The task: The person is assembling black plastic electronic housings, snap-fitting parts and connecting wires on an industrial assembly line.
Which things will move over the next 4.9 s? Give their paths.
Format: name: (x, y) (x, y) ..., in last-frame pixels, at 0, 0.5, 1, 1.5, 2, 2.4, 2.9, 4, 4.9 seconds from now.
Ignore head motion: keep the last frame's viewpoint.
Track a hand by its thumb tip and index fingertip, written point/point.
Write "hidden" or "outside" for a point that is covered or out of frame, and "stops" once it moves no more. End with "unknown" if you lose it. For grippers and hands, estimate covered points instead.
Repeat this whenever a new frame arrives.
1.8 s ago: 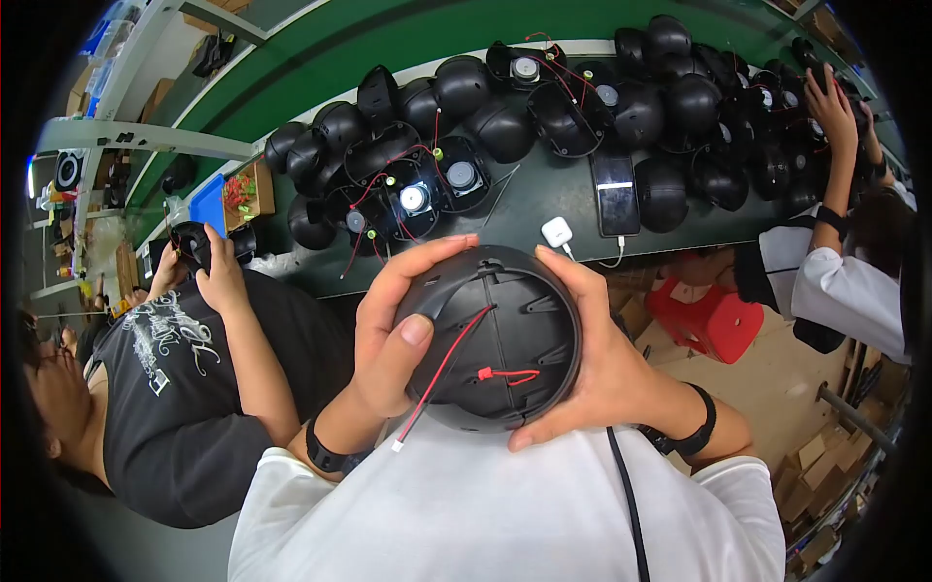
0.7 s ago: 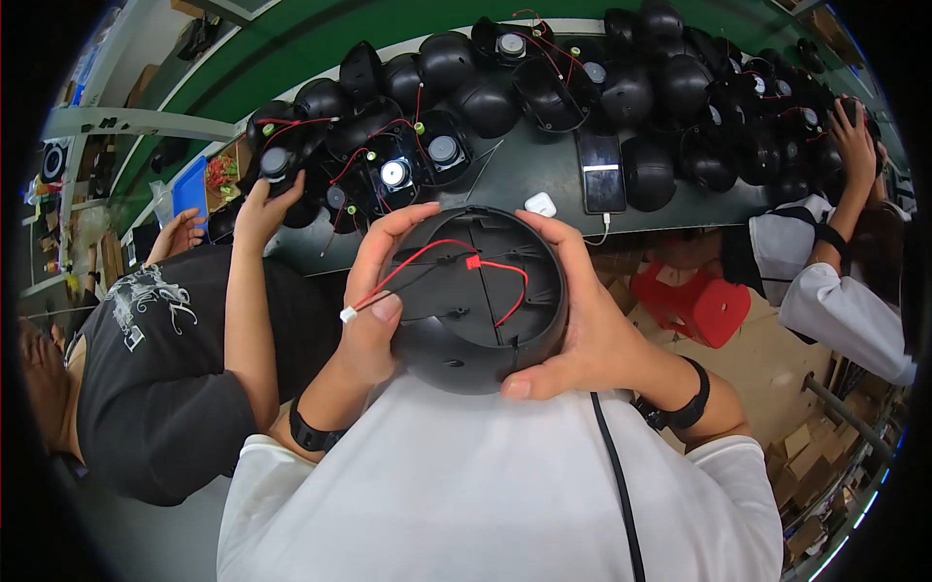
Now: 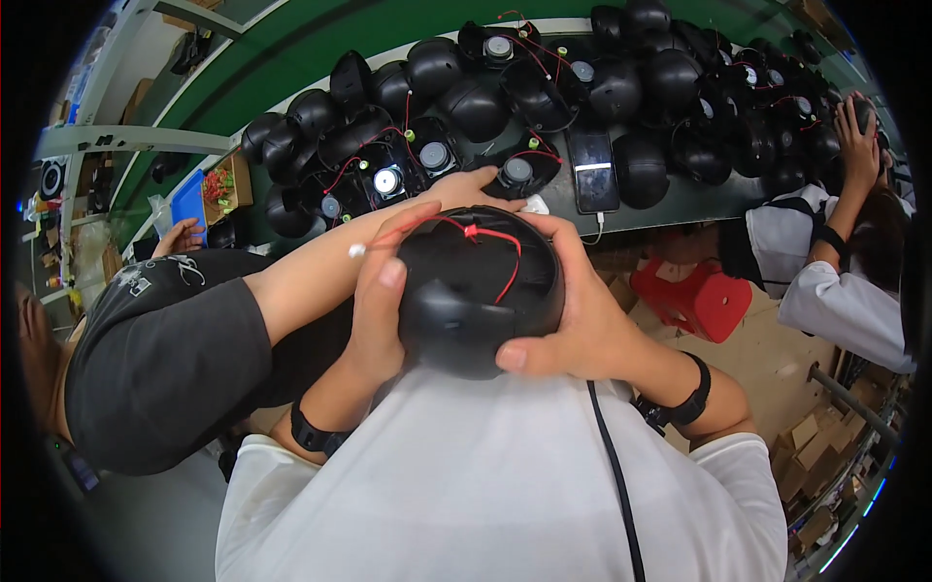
round black housing with red wires: (478, 291) (497, 245) (512, 193) (507, 169) (497, 174) (466, 184) (400, 262) (315, 243) (315, 238)
left hand: (382, 258)/(440, 207) (449, 224)/(477, 197) (462, 157)/(485, 162) (473, 170)/(475, 131) (466, 198)/(460, 131) (447, 229)/(424, 147) (386, 310)/(374, 244) (325, 287)/(296, 226) (321, 280)/(296, 213)
right hand: (497, 361)/(515, 218) (528, 244)/(541, 202) (540, 227)/(546, 163) (549, 217)/(545, 135) (533, 234)/(535, 132) (506, 256)/(499, 130) (450, 286)/(396, 216) (348, 257)/(309, 207) (340, 271)/(319, 196)

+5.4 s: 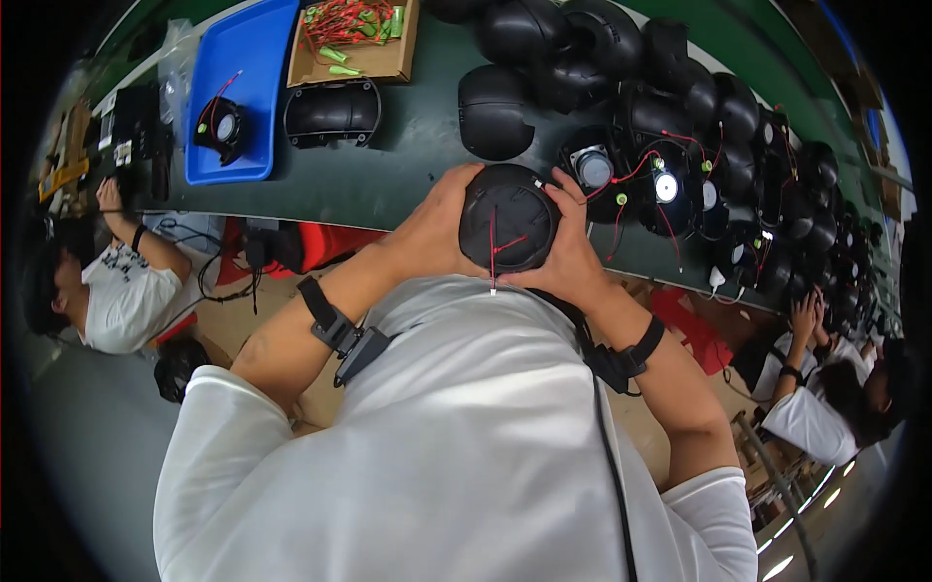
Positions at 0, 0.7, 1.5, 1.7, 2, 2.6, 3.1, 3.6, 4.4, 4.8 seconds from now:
round black housing with red wires: (508, 220) (500, 224) (477, 271) (473, 300) (478, 260) (467, 226) (453, 247) (455, 358) (750, 367) (808, 189)
left hand: (486, 275)/(483, 161) (460, 272)/(495, 165) (439, 364)/(482, 171) (447, 386)/(489, 188) (491, 206)/(481, 172) (471, 179)/(454, 180) (428, 285)/(455, 156) (433, 368)/(489, 131) (598, 262)/(641, 245) (661, 164)/(671, 26)
right hand: (507, 276)/(552, 174) (469, 280)/(556, 197) (484, 370)/(589, 214) (480, 397)/(607, 221) (542, 244)/(522, 199) (514, 184)/(505, 193) (463, 295)/(523, 175) (466, 359)/(611, 192) (537, 363)/(658, 173) (628, 278)/(708, 122)

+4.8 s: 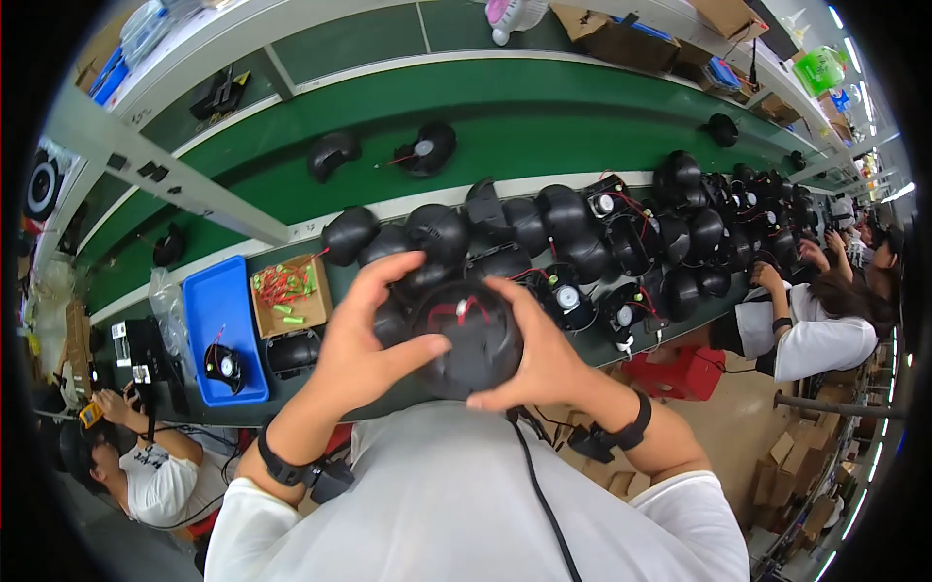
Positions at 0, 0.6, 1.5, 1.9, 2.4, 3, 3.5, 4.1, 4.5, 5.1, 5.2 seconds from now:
round black housing with red wires: (466, 339) (557, 105) (572, 115) (580, 117) (600, 124) stops
curved black shell cover: (390, 321) (390, 321) (390, 321) (390, 321) (390, 321) (390, 321) (390, 321) (390, 316) (378, 356) (375, 365) (372, 362)
black half housing with speaker and wires: (425, 148) (425, 148) (425, 148) (425, 148) (425, 148) (509, 134) (535, 166) stops
left hand: (441, 347)/(419, 261) (375, 420)/(368, 410) (384, 410)/(380, 404) (390, 413)/(385, 408) (393, 406)/(390, 397) (391, 415)/(388, 406) (401, 387)/(399, 378) (399, 326)/(360, 298) (364, 350)/(362, 327) (361, 366)/(364, 343) (362, 368)/(355, 340)
right hand: (476, 405)/(493, 280) (539, 126)/(587, 115) (552, 145)/(602, 125) (569, 150)/(604, 115) (557, 144)/(583, 126) (499, 165)/(544, 119) (530, 194)/(538, 195) (504, 381)/(514, 355) (484, 378)/(501, 333) (475, 367)/(504, 314) (472, 368)/(502, 316)

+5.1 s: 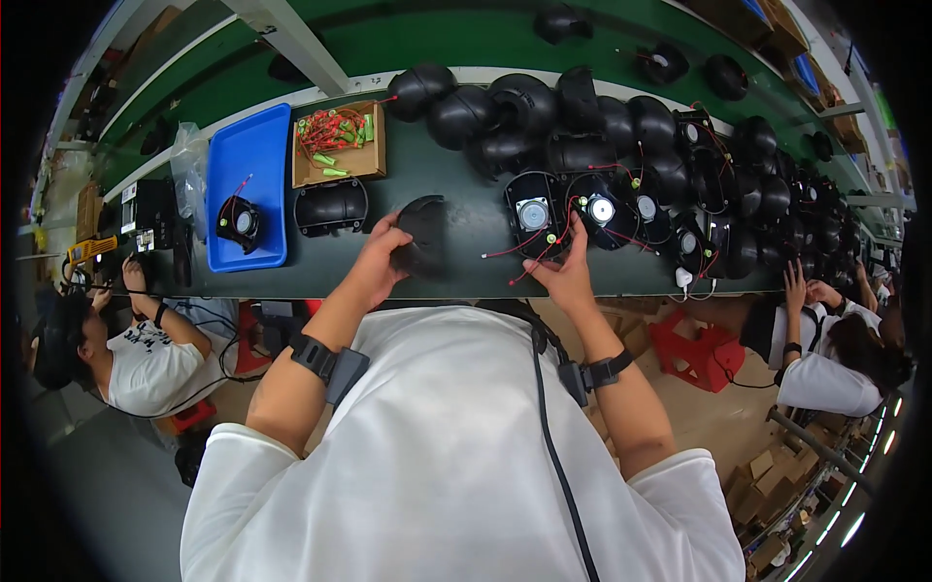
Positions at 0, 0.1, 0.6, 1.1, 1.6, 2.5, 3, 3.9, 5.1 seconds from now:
curved black shell cover: (421, 236) (418, 233) (414, 235) (393, 247) stops
black half housing with speaker and wires: (534, 215) (534, 215) (515, 225) (472, 258) (472, 262) (472, 262) (472, 262) (473, 262) (485, 264)
left hand: (406, 234)/(411, 212) (406, 236)/(401, 207) (410, 261)/(415, 205) (453, 246)/(475, 222) (299, 339)/(301, 333) (352, 398)/(355, 389) (375, 473)/(377, 463) (443, 254)/(442, 225) (490, 251)/(487, 215)
right hand: (529, 263)/(571, 214) (526, 264)/(568, 215) (517, 273)/(549, 227) (499, 309)/(513, 243) (559, 474)/(560, 470) (500, 497)/(495, 481) (569, 507)/(561, 487) (503, 286)/(507, 277) (505, 237)/(507, 239)

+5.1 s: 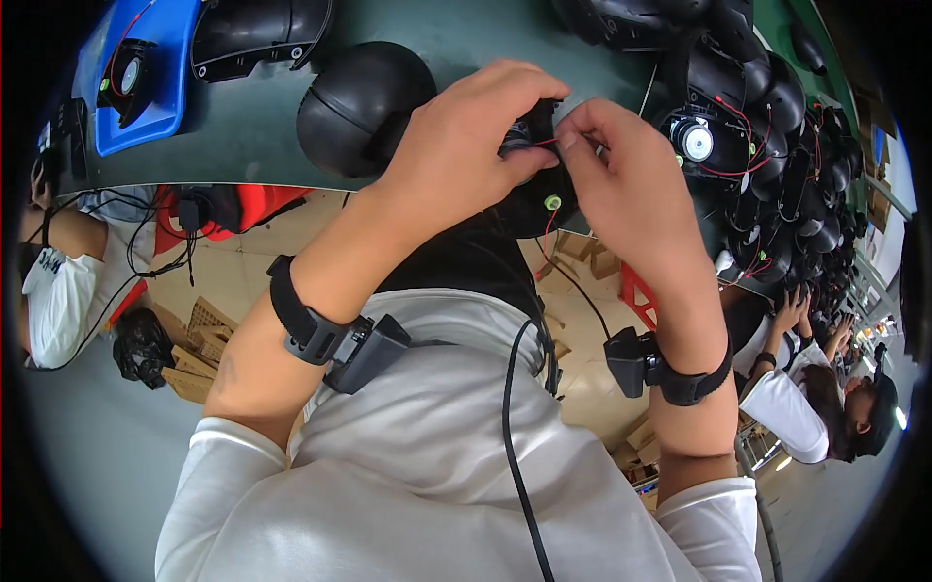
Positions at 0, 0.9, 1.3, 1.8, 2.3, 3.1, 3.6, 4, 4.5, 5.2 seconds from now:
black half housing with speaker and wires: (527, 172) (527, 173) (528, 177) (517, 179) (524, 166) (530, 160) (525, 155) (526, 150) stops
left hand: (537, 151)/(558, 93) (545, 149)/(554, 98) (553, 151)/(557, 108) (543, 143)/(546, 110) (533, 140)/(538, 119) (530, 209)/(538, 198) (533, 215)/(529, 199) (537, 214)/(527, 200) (532, 214)/(519, 206) (525, 208)/(516, 205)
right hand: (576, 140)/(574, 142) (566, 138)/(560, 134) (607, 197)/(629, 184) (522, 245)/(549, 224) (527, 222)/(550, 206) (580, 229)/(586, 223) (573, 208)/(571, 205) (571, 193)/(570, 192) (564, 195)/(565, 199) (568, 211)/(569, 202)

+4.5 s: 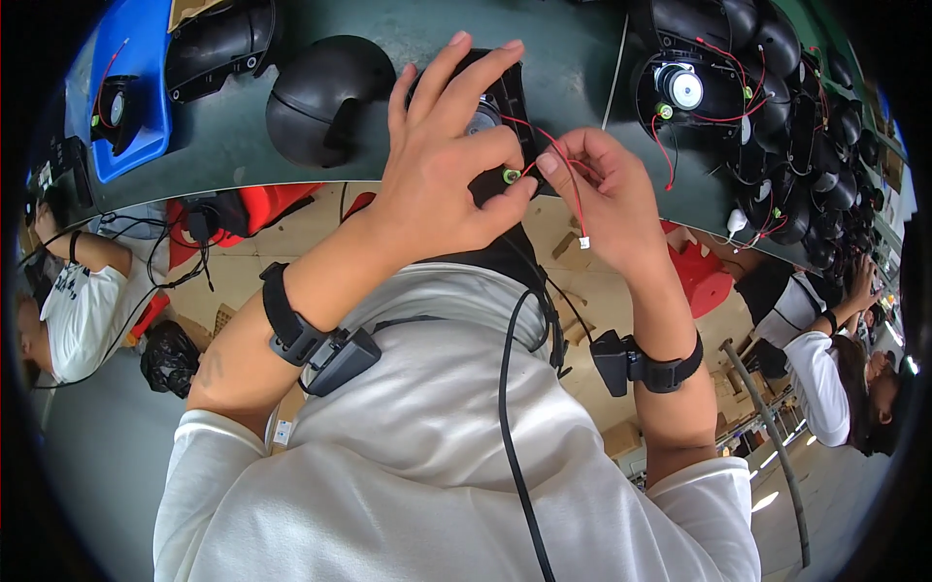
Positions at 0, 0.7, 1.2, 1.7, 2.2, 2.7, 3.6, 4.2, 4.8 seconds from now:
left hand: (510, 182)/(493, 175) (504, 178)/(490, 175) (500, 171)/(489, 166) (499, 168)/(487, 161) (494, 164)/(482, 155) (499, 157)/(489, 147) (500, 164)/(493, 131) (503, 165)/(504, 119) (502, 162)/(518, 105)
right hand: (544, 160)/(547, 164) (552, 176)/(550, 167) (539, 171)/(532, 154) (538, 169)/(541, 155) (539, 162)/(552, 154) (534, 168)/(538, 157) (534, 126)/(529, 111) (537, 115)/(531, 103) (590, 232)/(617, 203)

